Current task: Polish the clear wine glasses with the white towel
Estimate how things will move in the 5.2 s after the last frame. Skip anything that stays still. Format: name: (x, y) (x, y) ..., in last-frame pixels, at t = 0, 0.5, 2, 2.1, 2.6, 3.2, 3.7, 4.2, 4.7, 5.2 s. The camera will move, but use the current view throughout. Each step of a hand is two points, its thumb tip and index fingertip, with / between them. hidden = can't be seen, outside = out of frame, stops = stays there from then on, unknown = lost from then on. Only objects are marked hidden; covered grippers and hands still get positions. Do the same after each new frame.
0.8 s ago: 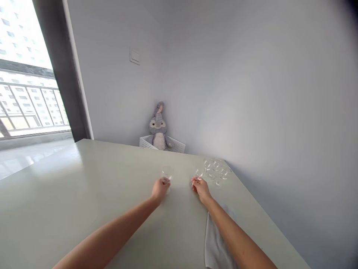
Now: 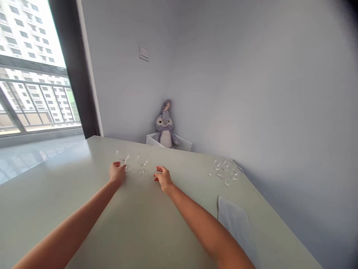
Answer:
clear wine glass: (143, 164) (144, 162) (136, 157) stops
clear wine glass: (215, 167) (216, 169) (136, 174) (129, 174) (119, 167) (120, 164) stops
clear wine glass: (232, 176) (232, 176) (233, 179) (232, 175) (194, 177) (136, 163) (135, 166) stops
clear wine glass: (224, 169) (224, 169) (224, 169) (224, 169) (224, 169) (224, 169) (224, 169) (211, 171) (159, 185) (122, 186)
left hand: (127, 166)/(124, 164) (149, 171)/(145, 167) (141, 179)/(138, 177) (134, 178)/(132, 176) (124, 172)/(124, 171) (123, 171)/(124, 170) (115, 172)/(109, 166) (108, 172)/(102, 167) (165, 193)/(162, 187) (131, 191)/(128, 189)
right hand: (156, 174)/(158, 168) (210, 169)/(214, 169) (229, 180)/(235, 177) (228, 179)/(233, 177) (189, 179)/(189, 177) (134, 171)/(134, 170) (195, 166)/(198, 163) (206, 169)/(207, 169) (156, 193)/(154, 191) (221, 233)/(224, 217)

